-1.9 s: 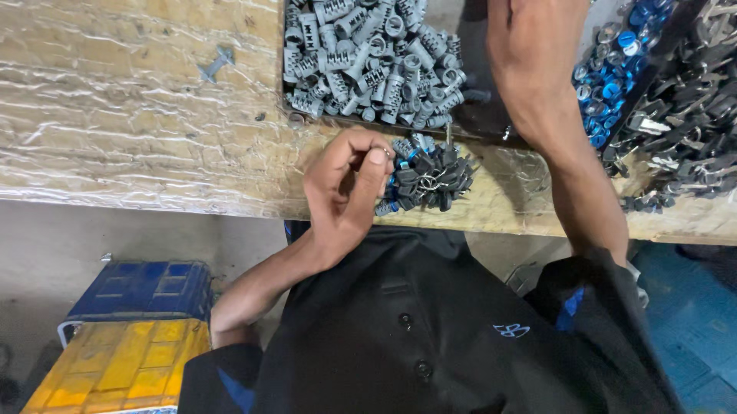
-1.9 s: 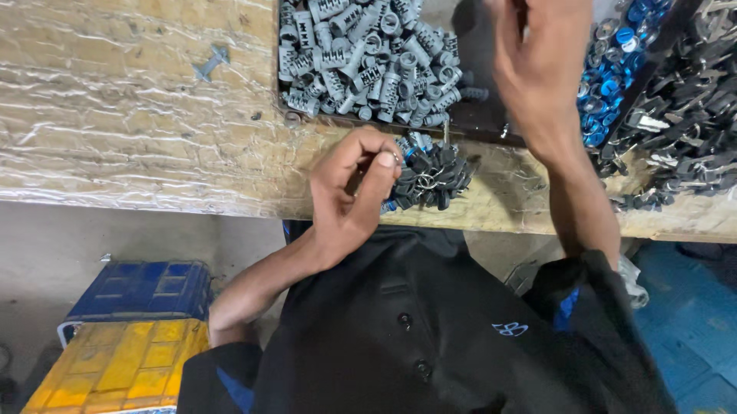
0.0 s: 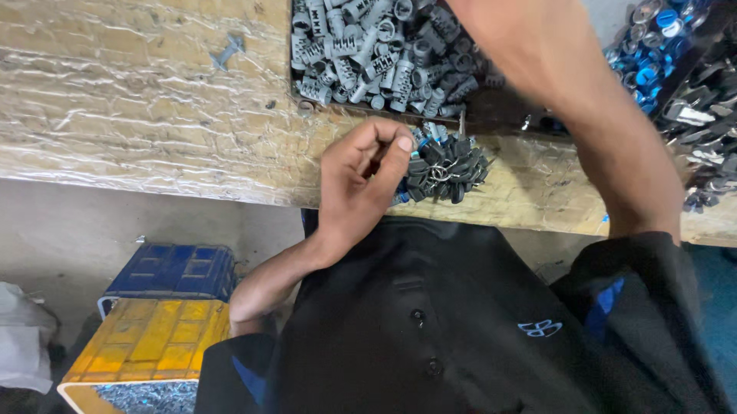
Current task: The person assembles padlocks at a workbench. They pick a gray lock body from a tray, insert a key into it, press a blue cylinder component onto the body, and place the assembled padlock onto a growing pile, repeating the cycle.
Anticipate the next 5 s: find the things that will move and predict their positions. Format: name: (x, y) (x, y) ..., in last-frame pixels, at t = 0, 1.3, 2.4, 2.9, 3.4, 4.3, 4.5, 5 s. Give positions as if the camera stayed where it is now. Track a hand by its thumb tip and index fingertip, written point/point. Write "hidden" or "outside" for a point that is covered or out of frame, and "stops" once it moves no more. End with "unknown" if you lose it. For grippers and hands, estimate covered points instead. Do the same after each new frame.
gray lock body: hidden hidden (462, 164) (455, 172) (450, 168) (420, 179) (398, 170) (408, 168)
small metal lock insert: (412, 140) (433, 154) (458, 157) (446, 160) (446, 159) hidden hidden hidden
left hand: (408, 142)/(411, 145) (428, 157)/(433, 160) (447, 156)/(452, 172) (438, 160)/(437, 166) (441, 158)/(434, 158) (418, 169)/(419, 164) (397, 163)/(398, 156) (403, 163)/(404, 155)

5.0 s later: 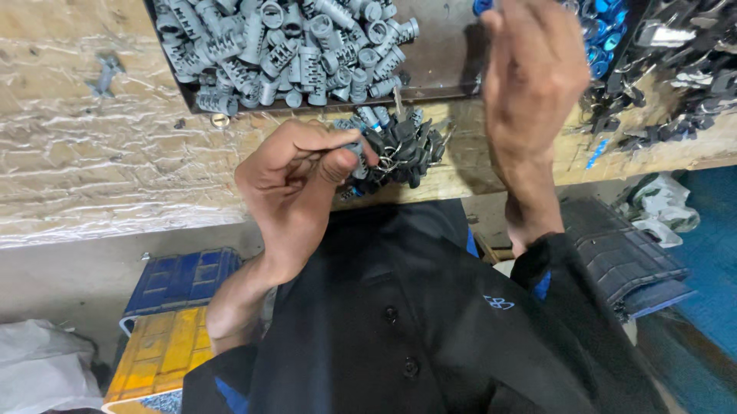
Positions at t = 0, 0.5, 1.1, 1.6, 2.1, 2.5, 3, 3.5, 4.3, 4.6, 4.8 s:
gray lock body: (357, 159) (368, 167) (389, 224) (385, 227) hidden hidden hidden hidden hidden hidden hidden
blue cylinder cap: (483, 7) (479, 7) (394, 209) (399, 222) (320, 192) (343, 172) (369, 162) (378, 149) (385, 165) hidden hidden
bunch of black-headed keys: (403, 149) (403, 149) (403, 149) (403, 149) (391, 155) (423, 155) (437, 152) (453, 164) (437, 151) (437, 142) (435, 134)
left hand: (350, 154)/(349, 145) (363, 161)/(362, 152) (390, 212)/(383, 209) (401, 232)/(408, 219) (324, 184)/(320, 166) (342, 161)/(345, 150) (378, 165)/(374, 147) (384, 154)/(385, 141) (373, 174)/(390, 158) (374, 174)/(392, 163) (386, 168)/(394, 162)
right hand: (504, 20)/outside (498, 28)/(492, 6) (402, 207)/(404, 196) (390, 227)/(402, 220) (423, 162)/(436, 138) (488, 149)/(509, 145) (545, 152)/(585, 150) (470, 146)/(486, 143) (421, 178)/(413, 167) (402, 169)/(402, 151) (405, 168)/(397, 149)

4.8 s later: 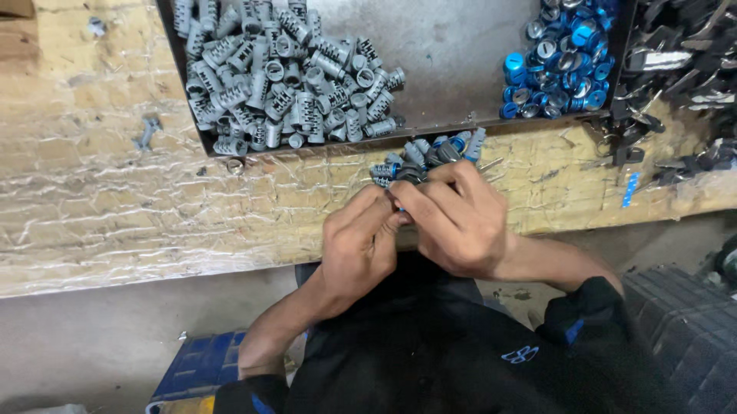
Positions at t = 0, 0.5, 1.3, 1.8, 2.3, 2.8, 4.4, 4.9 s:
bunch of black-headed keys: (432, 161) (438, 186) (434, 172) stops
small metal lock insert: hidden hidden (391, 235) (359, 189) (352, 184) (436, 208) (448, 195) (376, 156)
left hand: (397, 211)/(404, 204) (390, 222)/(395, 199) (380, 221)/(388, 220) (353, 191)/(357, 189) (346, 184)/(348, 188) (426, 205)/(428, 210) (436, 191)/(434, 190) (371, 163)/(377, 162)
right hand: (414, 208)/(400, 184) (523, 13)/(528, 20) (425, 218)/(409, 214) (485, 9)/(490, 2) unknown

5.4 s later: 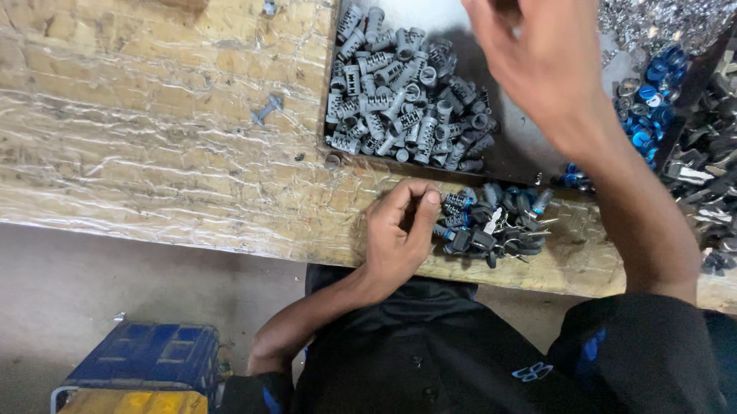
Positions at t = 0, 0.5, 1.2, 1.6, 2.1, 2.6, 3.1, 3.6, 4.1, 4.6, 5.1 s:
gray lock body: hidden hidden hidden hidden (563, 171) (506, 257) (493, 244) (500, 266) (412, 234) (417, 226) (477, 275)
small metal lock insert: (439, 193) (483, 235) (485, 239) (439, 211) (464, 220) (498, 246) (492, 238) hidden hidden hidden hidden
left hand: (434, 195)/(435, 197) (470, 233)/(480, 233) (474, 244)/(483, 242) (434, 213)/(438, 212) (455, 219)/(465, 225) (489, 243)/(488, 252) (487, 238)/(480, 239) (520, 280)/(513, 257) (410, 235)/(407, 220) (416, 226)/(414, 212) (465, 274)/(476, 265)
right hand: (494, 34)/(507, 37) (482, 247)/(499, 242) (489, 248)/(499, 239) (520, 143)/(533, 113) (545, 178)/(558, 152) (501, 253)/(516, 237) (488, 241)/(511, 231) (487, 271)/(510, 259) (583, 160)/(600, 143) (577, 128)/(593, 106) (487, 274)/(499, 263)

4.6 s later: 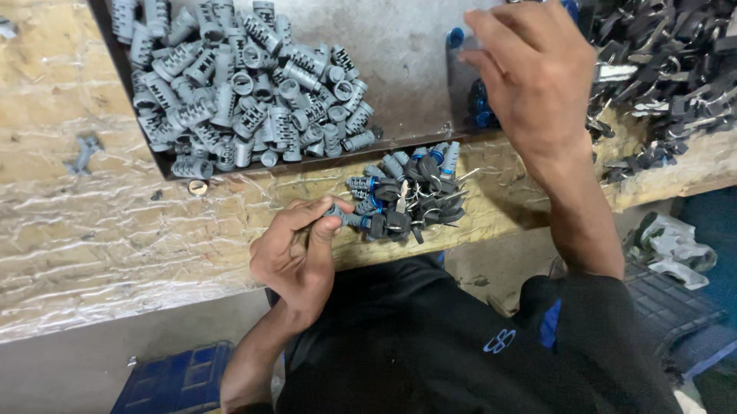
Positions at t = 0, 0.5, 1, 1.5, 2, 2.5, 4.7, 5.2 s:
bunch of black-headed keys: (415, 198) (415, 198) (415, 198) (415, 198) (403, 197) (399, 201) (406, 201) (406, 201)
gray lock body: (334, 214) (410, 252) hidden hidden hidden hidden (360, 197) (360, 197)
blue cylinder cap: hidden (419, 247) (397, 257) (374, 268) (352, 222) (356, 228) (374, 208) (374, 208)
small metal lock insert: hidden hidden hidden hidden hidden hidden (388, 235) (325, 191)
left hand: (334, 214)/(326, 200) (395, 251)/(399, 241) (388, 294)/(383, 274) (371, 268)/(371, 251) (360, 219)/(359, 206) (351, 227)/(361, 212) (379, 236)/(387, 243) (317, 193)/(324, 189)
right hand: (471, 52)/(475, 22) (416, 245)/(422, 233) (385, 313)/(395, 285) (430, 259)/(433, 246) (394, 236)/(401, 219) (401, 218)/(393, 216) (418, 216)/(412, 200) unknown

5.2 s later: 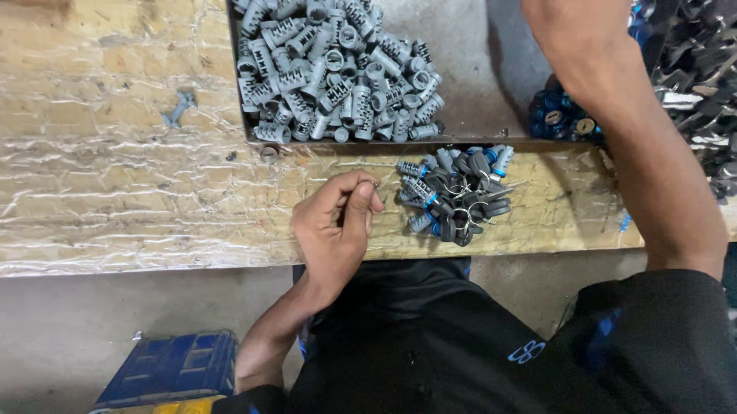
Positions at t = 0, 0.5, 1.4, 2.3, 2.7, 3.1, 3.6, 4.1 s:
small metal lock insert: (374, 184) (366, 180) (463, 223) (403, 203) (395, 197) (395, 207) (394, 203) (392, 198)
left hand: (368, 185)/(374, 182) (359, 183)/(364, 181) (453, 224)/(450, 218) (395, 200)/(403, 199) (388, 202)/(395, 198) (387, 207)/(394, 207) (388, 199)/(392, 203) (378, 194)/(381, 201)

